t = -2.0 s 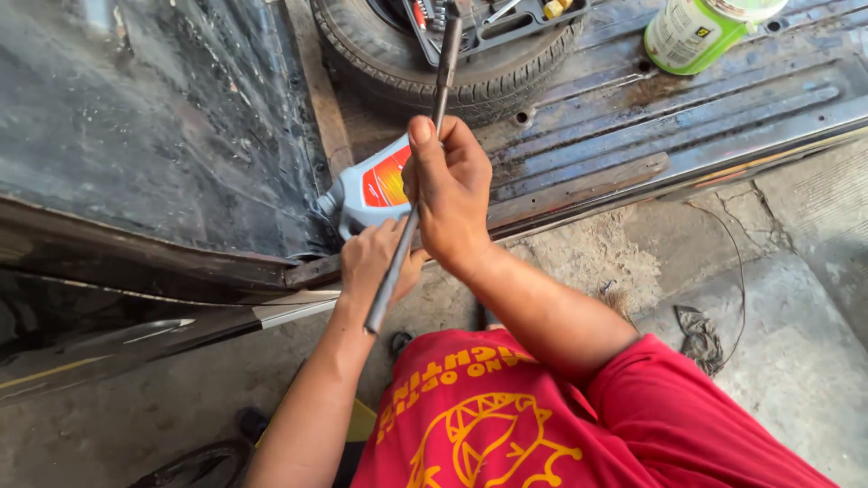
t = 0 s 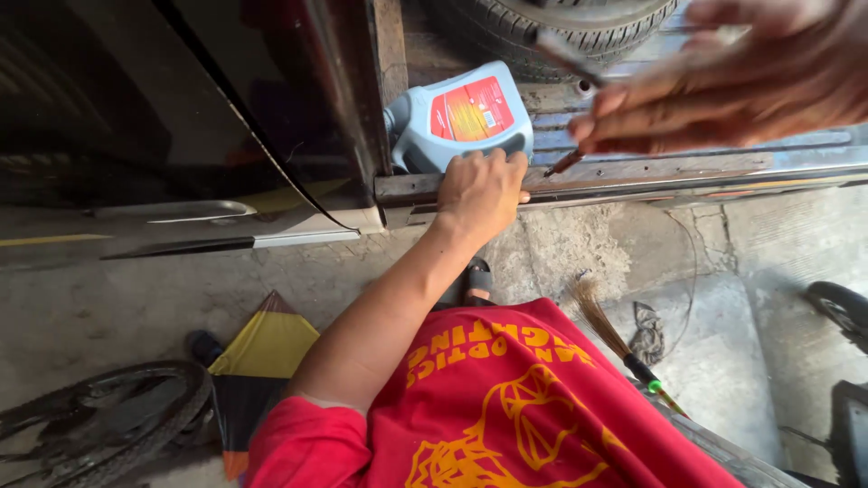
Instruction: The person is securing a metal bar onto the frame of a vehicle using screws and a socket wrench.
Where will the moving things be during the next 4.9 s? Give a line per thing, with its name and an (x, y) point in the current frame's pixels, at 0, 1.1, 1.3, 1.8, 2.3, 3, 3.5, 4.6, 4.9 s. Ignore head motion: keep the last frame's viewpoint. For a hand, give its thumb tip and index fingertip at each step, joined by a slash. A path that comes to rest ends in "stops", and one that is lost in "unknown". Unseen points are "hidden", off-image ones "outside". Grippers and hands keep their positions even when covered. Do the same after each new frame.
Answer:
Y-shaped socket wrench: hidden (609, 116) (582, 93) (625, 125) (622, 90) (658, 118) (647, 63) stops
left hand: (528, 193)/(509, 173) (525, 193)/(509, 171) (533, 193)/(516, 172) (532, 190)/(520, 167) (535, 195)/(517, 170) (543, 194)/(526, 166) (538, 184)/(517, 146) (545, 204)/(510, 157) (545, 202)/(514, 157)

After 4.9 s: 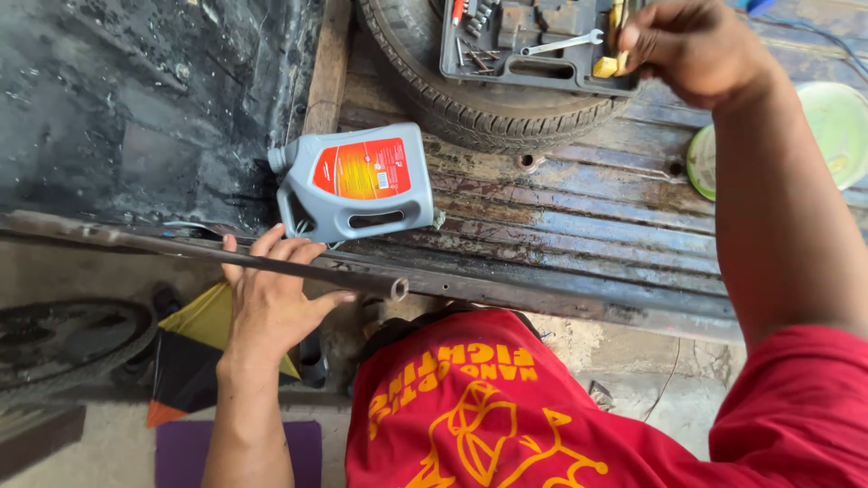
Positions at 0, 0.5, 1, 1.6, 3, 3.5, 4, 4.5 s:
long screw: (623, 27) (545, 175) (495, 246) (494, 289) hidden (408, 228) (417, 272) (431, 238)
small greasy rag: (439, 217) (439, 217) (439, 217) (439, 217) (439, 217) (439, 217) (424, 190) (480, 172)
left hand: (347, 294)/(319, 250) (325, 287)/(305, 245) (315, 281)/(297, 243) (314, 276)/(304, 244) (353, 331)/(330, 312) (431, 240)/(437, 223) (428, 280)/(408, 247) (426, 242)/(429, 232)
right hand: (630, 32)/(627, 44) (541, 228)/(541, 221) (494, 289)/(501, 282) (490, 325)/(498, 321) (596, 347)/(588, 332) (456, 251)/(452, 246) (410, 206)/(416, 174) (491, 170)/(485, 167)

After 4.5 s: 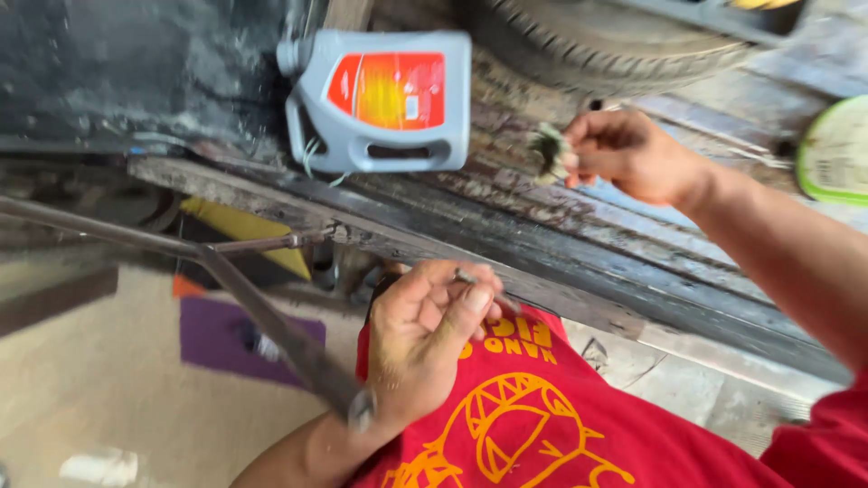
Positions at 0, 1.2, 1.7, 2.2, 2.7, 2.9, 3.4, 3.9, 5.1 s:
long screw: (486, 289) (703, 268) (641, 290) (622, 294) (614, 290) (616, 289) (592, 302) (629, 325) (581, 317)
small greasy rag: (548, 153) (656, 264) (619, 267) (706, 239) (653, 234) (670, 232) (627, 251) (683, 234) (609, 283)
left hand: (479, 296)/(484, 278) (582, 326)/(582, 311) (597, 344)/(591, 345) (585, 341)/(566, 330) (579, 330)/(560, 323) (574, 328)/(556, 319) (567, 331)/(557, 323) (572, 334)/(554, 328) (557, 316)/(538, 321)
right hand: (568, 165)/(561, 158) (683, 317)/(671, 283) (660, 302)/(653, 282) (746, 285)/(753, 261) (682, 262)/(673, 251) (721, 270)/(690, 248) (639, 280)/(636, 279) (725, 268)/(727, 242) (633, 317)/(646, 302)

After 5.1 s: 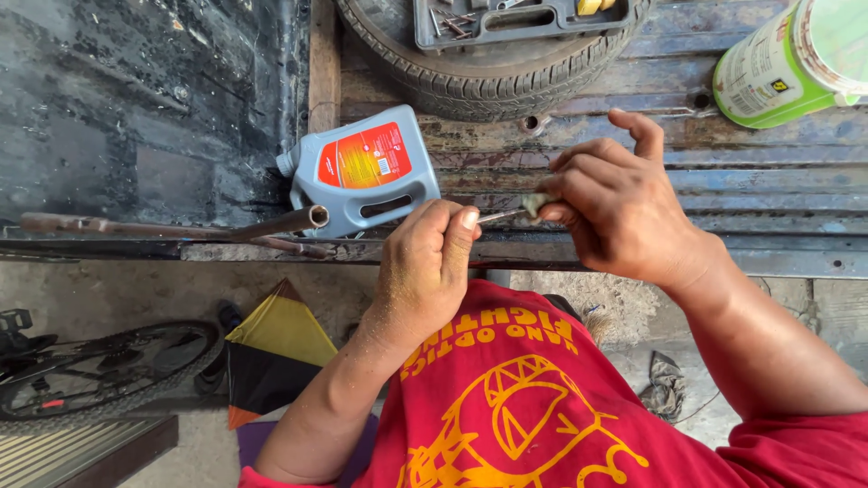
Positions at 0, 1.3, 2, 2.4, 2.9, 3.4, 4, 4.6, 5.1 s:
long screw: (499, 216) hidden (430, 277) (419, 282) (411, 282) (411, 281) (404, 289) (412, 281) (419, 275)
left hand: (472, 213)/(466, 228) (507, 240)/(468, 241) (458, 276)/(444, 231) (444, 251)/(447, 248) (446, 251)/(449, 247) (449, 250)/(452, 242) stops
right hand: (543, 206)/(547, 190) (498, 265)/(487, 225) (460, 257)/(454, 247) (451, 264)/(446, 257) (447, 264)/(440, 258) (451, 261)/(443, 256) (437, 289)/(440, 277) (444, 272)/(463, 261) (461, 270)/(465, 241)

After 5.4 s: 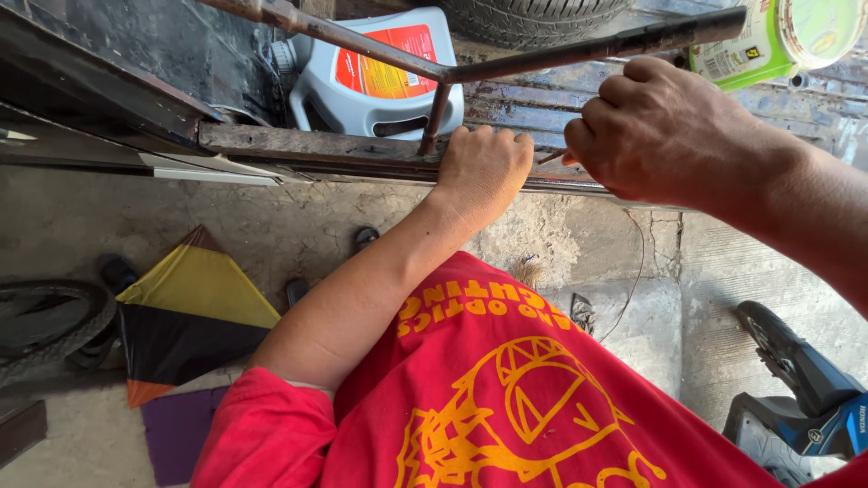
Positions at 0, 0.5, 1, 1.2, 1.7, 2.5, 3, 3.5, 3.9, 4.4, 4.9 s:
Y-shaped socket wrench: (448, 76) (448, 76) (460, 83) (451, 51) (417, 96) (446, 120) (433, 127) (446, 129) (462, 121) (425, 95) (466, 70)
long screw: (552, 157) (548, 157) (570, 148) stops
left hand: (511, 164)/(511, 155) (514, 160)/(514, 153) (531, 192)/(533, 163) (464, 218)/(436, 191) (434, 173)/(411, 149) (443, 173)/(415, 146) (437, 176)/(410, 144) (438, 175)/(413, 143) (439, 174)/(417, 139) (441, 175)/(413, 143) (448, 173)/(403, 144)
right hand: (588, 147)/(606, 128) (581, 147)/(641, 138) (558, 14)/outside (536, 15)/(470, 39) (531, 105)/(479, 97) (456, 160)/(495, 86) outside/(468, 50) (508, 120)/(491, 53) (464, 145)/(531, 94) (504, 93)/outside outside

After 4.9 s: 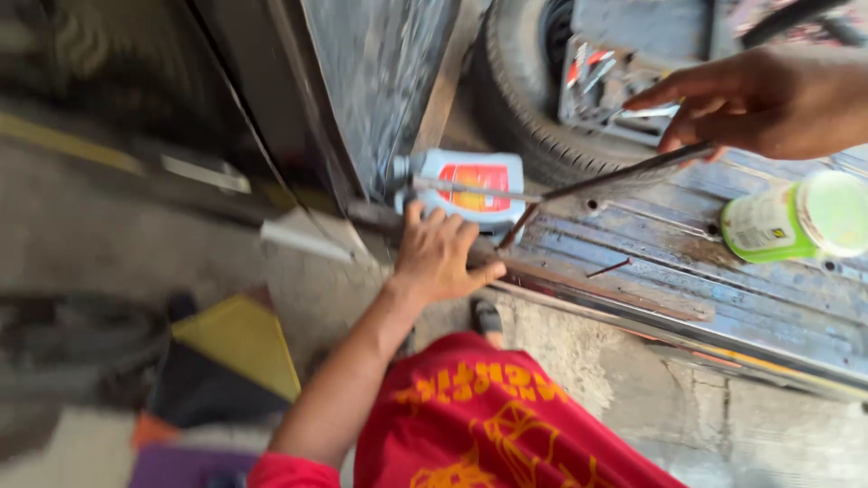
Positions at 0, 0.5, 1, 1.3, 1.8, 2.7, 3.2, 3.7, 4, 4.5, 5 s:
Y-shaped socket wrench: (538, 199) (600, 164) (556, 174) (590, 180) (611, 162) (591, 194) (588, 154) (570, 149) (607, 165) (615, 156) (606, 166)
left hand: (499, 267)/(471, 235) (507, 188)/(489, 193) (499, 186)/(486, 196) (507, 188)/(483, 165) (675, 346)/(671, 305) outside (510, 48)/(408, 17) (658, 160)/(652, 122) (778, 214)/(796, 184) (551, 191)/(541, 140) outside
right hand: (688, 136)/(632, 101) (633, 171)/(572, 162) (563, 119)/(576, 100) (595, 173)/(579, 159) (606, 162)/(589, 88) (731, 292)/(617, 251) (575, 17)/(521, 3) (486, 9)/(474, 28) (500, 7)/(490, 21) (700, 19)/(686, 29) (751, 287)/(708, 232)

